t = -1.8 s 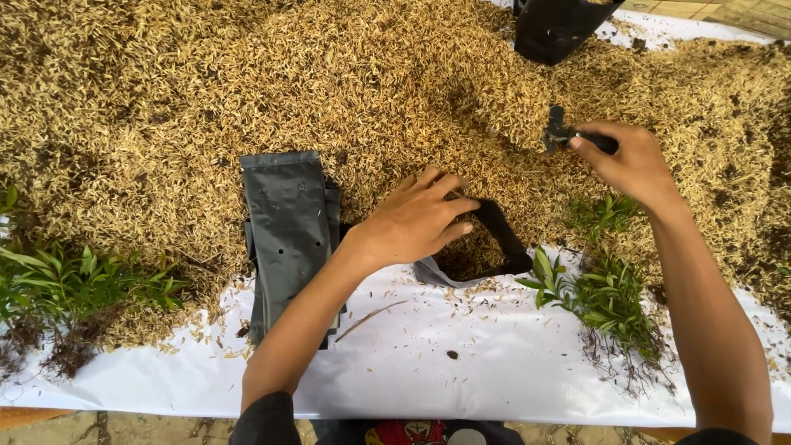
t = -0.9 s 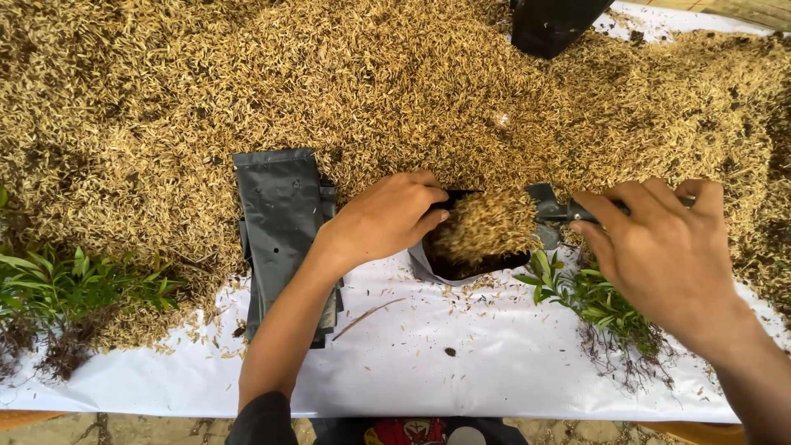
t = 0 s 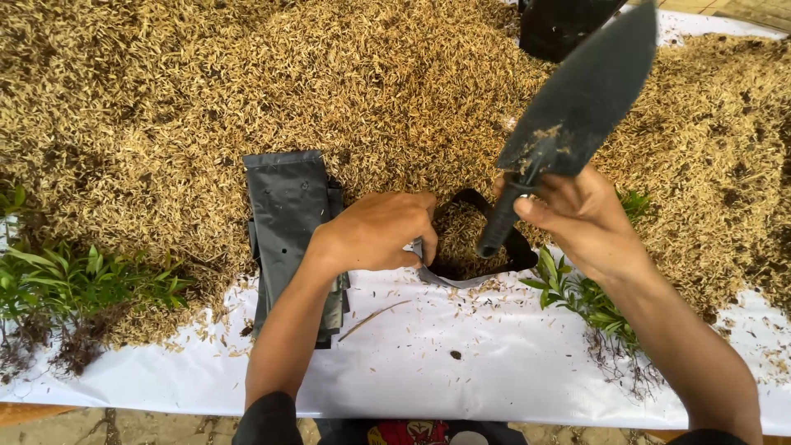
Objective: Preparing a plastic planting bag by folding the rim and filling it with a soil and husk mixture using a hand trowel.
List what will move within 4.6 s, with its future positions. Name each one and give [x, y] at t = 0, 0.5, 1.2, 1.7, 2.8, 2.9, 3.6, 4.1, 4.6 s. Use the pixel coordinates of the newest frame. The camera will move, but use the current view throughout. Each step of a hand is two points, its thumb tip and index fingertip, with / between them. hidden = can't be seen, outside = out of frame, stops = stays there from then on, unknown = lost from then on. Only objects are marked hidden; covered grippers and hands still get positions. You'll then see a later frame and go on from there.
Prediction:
dark hand trowel: [556, 130] [524, 228] [538, 245] [526, 231] [543, 235] [541, 231] [503, 219] [565, 153] [578, 206]
left hand: [416, 266]/[425, 265] [416, 260]/[424, 254] [412, 261]/[422, 254] [459, 239]/[446, 223] [430, 202]/[448, 204] [427, 201]/[448, 204] [442, 181]/[457, 188] [437, 245]/[429, 187] [453, 288]/[428, 201]
right hand: [520, 212]/[522, 166] [504, 242]/[496, 222] [497, 257]/[485, 243] [510, 242]/[505, 231] [515, 248]/[511, 238] [517, 254]/[510, 231] [488, 230]/[482, 201] [588, 189]/[594, 167] [619, 228]/[609, 214]

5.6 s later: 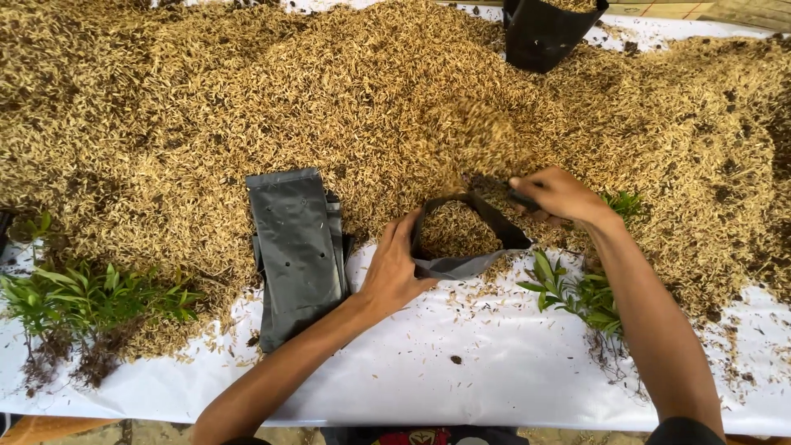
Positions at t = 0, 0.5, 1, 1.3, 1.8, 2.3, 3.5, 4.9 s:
dark hand trowel: [492, 187] [563, 214] [568, 151] [466, 183] [492, 164] [583, 180] [557, 193] [486, 169]
open black planting bag with folded rim: [467, 237] [477, 223] [474, 237] [478, 244] [474, 241] [459, 210] [463, 209] [445, 220]
left hand: [451, 274]/[420, 207] [456, 252]/[427, 193] [454, 273]/[434, 222] [454, 285]/[443, 235] [443, 278]/[437, 233] [435, 260]/[411, 187] [456, 238]/[445, 235] [424, 186]/[431, 181]
right hand: [516, 187]/[517, 206] [606, 211]/[603, 210] [572, 132]/[570, 119] [475, 173]/[464, 156] [501, 158]/[503, 151] [614, 189]/[628, 183] [579, 194]/[594, 191] [472, 194]/[468, 188]

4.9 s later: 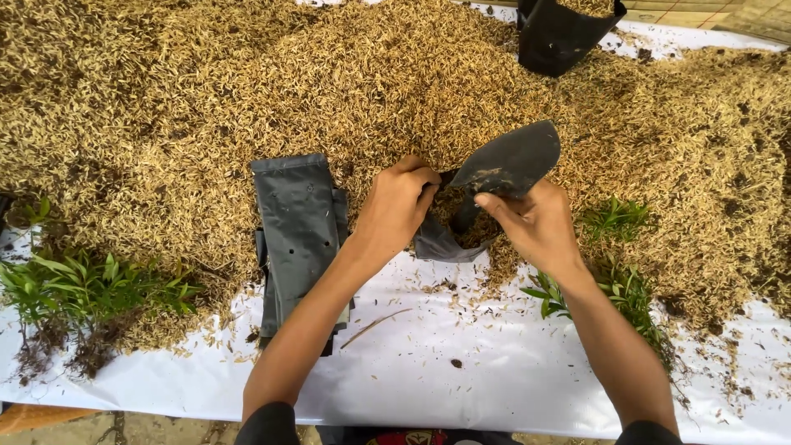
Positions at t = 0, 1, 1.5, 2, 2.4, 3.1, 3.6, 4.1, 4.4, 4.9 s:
dark hand trowel: [498, 173] [523, 184] [484, 197] [599, 101] [651, 126] [551, 130] [557, 142] [607, 133] [600, 151] [546, 193]
open black planting bag with folded rim: [452, 222] [457, 217] [454, 220] [468, 215] [469, 215] [467, 215] [465, 218] [468, 218] [466, 219] [461, 226]
left hand: [432, 188]/[440, 183] [422, 194]/[443, 176] [425, 196]/[446, 177] [421, 198]/[445, 175] [421, 198]/[446, 176] [422, 199]/[446, 176] [424, 196]/[446, 174] [451, 200]/[447, 193] [450, 189]/[448, 173] [450, 180]/[448, 202]
right hand: [482, 197]/[479, 191] [503, 189]/[506, 175] [465, 201]/[463, 194] [626, 108]/[613, 119] [687, 141]/[685, 116] [570, 145]/[564, 122] [555, 152]/[550, 127] [607, 146]/[609, 121] [612, 168]/[593, 140] [593, 212]/[548, 167]

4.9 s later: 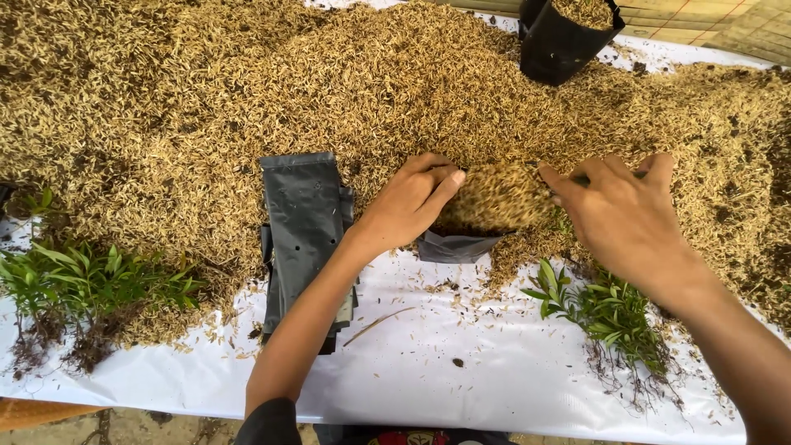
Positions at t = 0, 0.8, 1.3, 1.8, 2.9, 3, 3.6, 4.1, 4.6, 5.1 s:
dark hand trowel: [550, 193] [573, 136] [513, 168] [545, 166] [534, 170] [534, 167] [485, 171] [549, 181] [510, 192] [502, 192]
left hand: [459, 177]/[454, 200] [466, 209]/[418, 235] [440, 197]/[449, 189] [433, 196]/[447, 188] [432, 196]/[447, 185] [432, 196]/[447, 185] [431, 185]/[436, 170] [436, 197]/[449, 196] [440, 254]/[446, 246] [435, 254]/[456, 188]
right hand: [594, 212]/[552, 168] [576, 188]/[579, 160] [480, 203]/[481, 177] [514, 186]/[519, 194] [532, 182]/[533, 175] [533, 177]/[532, 167] [475, 188]/[467, 172] [527, 196]/[517, 188] [505, 210]/[490, 198] [494, 205]/[480, 190]

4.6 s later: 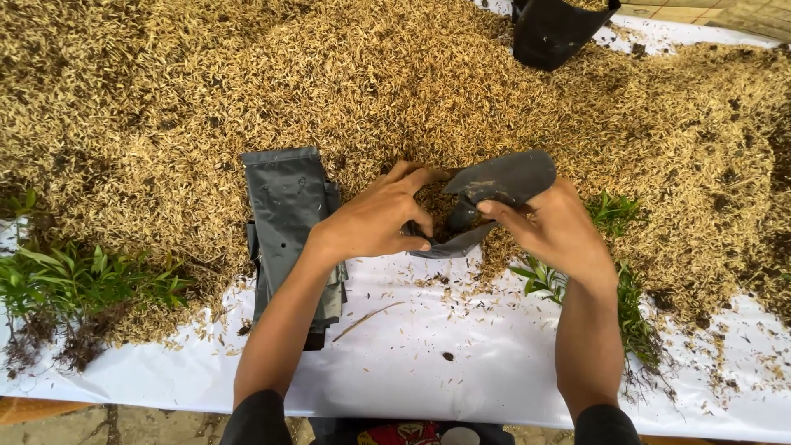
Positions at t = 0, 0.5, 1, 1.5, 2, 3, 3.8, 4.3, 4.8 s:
dark hand trowel: [494, 185] [486, 185] [508, 172] [546, 84] [621, 109] [538, 119] [539, 158] [550, 169] [572, 121]
left hand: [424, 250]/[431, 241] [418, 250]/[440, 182] [439, 241]/[436, 148] [413, 203]/[426, 171] [406, 202]/[424, 180] [427, 203]/[430, 194] [439, 184]/[439, 187] [439, 191]/[441, 184] [432, 198]/[437, 191]
right hand: [490, 204]/[474, 192] [478, 198]/[464, 183] [502, 198]/[488, 178] [535, 141]/[537, 102] [653, 125]/[650, 105] [553, 127]/[546, 114] [572, 166]/[554, 142] [579, 150]/[575, 144] [543, 166]/[538, 140]

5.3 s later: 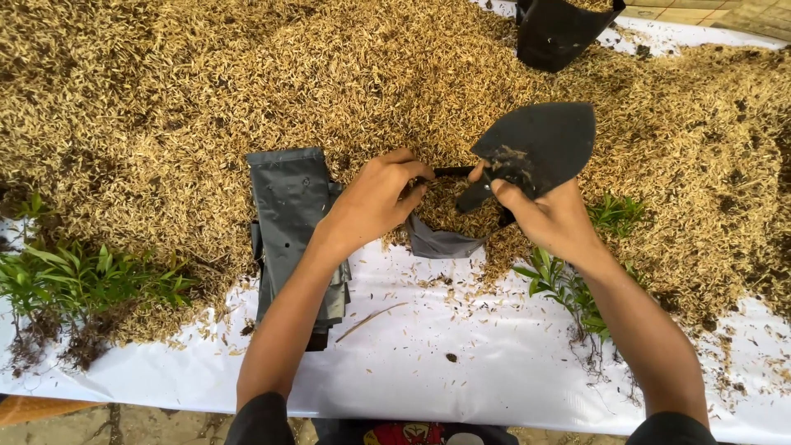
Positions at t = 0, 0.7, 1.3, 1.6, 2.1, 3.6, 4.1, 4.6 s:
dark hand trowel: [525, 157] [556, 161] [519, 176] [518, 163] [576, 88] [533, 162] stops
small green seedling: hidden hidden hidden hidden hidden [618, 207] [731, 169] [689, 180]
left hand: [421, 193]/[431, 181] [414, 195]/[428, 179] [417, 195]/[430, 177] [416, 192]/[432, 175] [468, 224]/[473, 196] [464, 224]/[461, 209] [463, 226]/[462, 210] [526, 243]/[529, 232]
right hand: [493, 179]/[485, 158] [510, 179]/[496, 156] [476, 186]/[469, 152] [488, 176]/[478, 144] [576, 110]/[581, 99] [600, 223]/[602, 226] [698, 185]/[692, 195] [653, 205]/[656, 207]

